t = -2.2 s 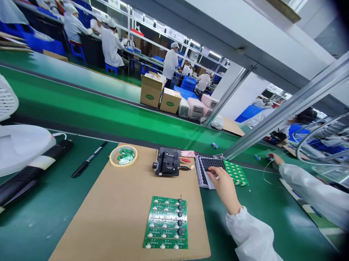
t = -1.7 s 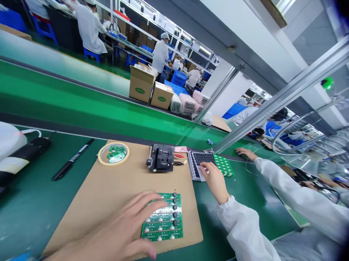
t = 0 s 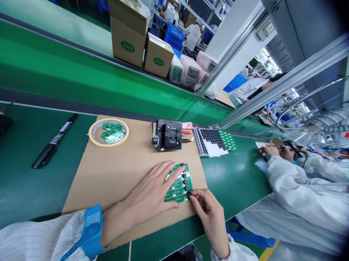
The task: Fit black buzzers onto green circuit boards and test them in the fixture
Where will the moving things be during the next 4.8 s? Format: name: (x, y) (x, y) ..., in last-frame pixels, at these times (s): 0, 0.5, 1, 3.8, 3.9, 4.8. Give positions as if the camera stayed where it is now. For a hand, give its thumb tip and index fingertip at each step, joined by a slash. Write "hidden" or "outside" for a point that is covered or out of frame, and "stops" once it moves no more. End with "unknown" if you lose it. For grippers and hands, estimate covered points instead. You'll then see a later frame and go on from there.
round black buzzer: (190, 194) (189, 193) (198, 175) (195, 172) stops
round black buzzer: hidden hidden hidden (197, 160) (182, 169) (173, 176)
left hand: (177, 207)/(185, 168) (178, 197)/(182, 168) (176, 208)/(184, 194) unknown
right hand: (192, 197)/(190, 195) (192, 195)/(191, 198) (200, 175)/(198, 176) (202, 159)/(200, 160) (186, 170)/(184, 171) (174, 174)/(175, 176)

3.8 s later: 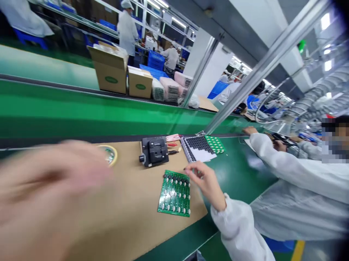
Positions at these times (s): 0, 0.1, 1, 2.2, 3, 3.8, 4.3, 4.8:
round black buzzer: (185, 170) (171, 182) (165, 191) (164, 188) stops
round black buzzer: hidden hidden hidden (203, 154) (217, 150) (169, 188) stops
right hand: (189, 168)/(187, 169) (175, 182)/(174, 183) (166, 188)/(167, 190) (203, 156)/(202, 157) (214, 149)/(217, 153) (171, 188)/(172, 190) (167, 189)/(172, 190) (169, 189)/(174, 193)

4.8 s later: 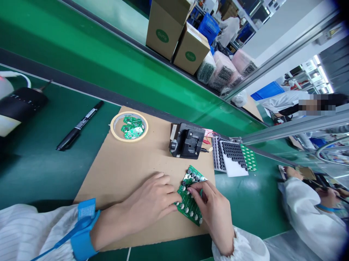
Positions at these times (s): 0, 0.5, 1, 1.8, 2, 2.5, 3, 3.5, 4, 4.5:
round black buzzer: hidden hidden (253, 168) (204, 186) (194, 188) stops
left hand: (178, 207)/(177, 205) (178, 206)/(178, 204) (181, 200)/(183, 203) (183, 203)/(181, 204) (182, 203)/(181, 203) (180, 204)/(179, 204) stops
right hand: (191, 188)/(193, 192) (192, 186)/(189, 190) (252, 167)/(250, 169) (211, 187)/(207, 188) (197, 191)/(193, 190) (198, 191)/(195, 190) stops

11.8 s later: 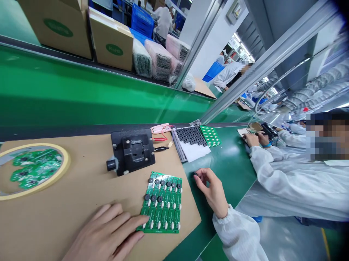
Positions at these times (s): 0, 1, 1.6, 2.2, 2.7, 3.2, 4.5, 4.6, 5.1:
round black buzzer: (195, 175) (125, 223) (135, 234) (166, 204) stops
left hand: (140, 233)/(146, 222) (121, 219)/(127, 232) (131, 233)/(143, 225) (144, 232)/(148, 230) (142, 234)/(147, 231) (141, 234)/(145, 233) (142, 230)/(146, 230) (142, 230)/(147, 229) (141, 232)/(145, 231)
right hand: (196, 176)/(196, 177) (130, 225)/(130, 227) (141, 231)/(138, 230) (169, 205)/(170, 204) (168, 205)/(171, 206) (169, 205)/(170, 208) (184, 193)/(178, 189) (197, 166)/(194, 163) (197, 144)/(197, 144)

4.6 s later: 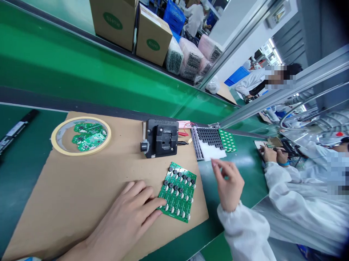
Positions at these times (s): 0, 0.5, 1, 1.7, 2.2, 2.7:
round black buzzer: hidden (213, 143) (188, 192) stops
right hand: (214, 163)/(211, 160) (216, 143)/(215, 144) (192, 194)/(189, 192) (192, 195)/(188, 193) (212, 178)/(205, 169) (213, 144)/(214, 144)

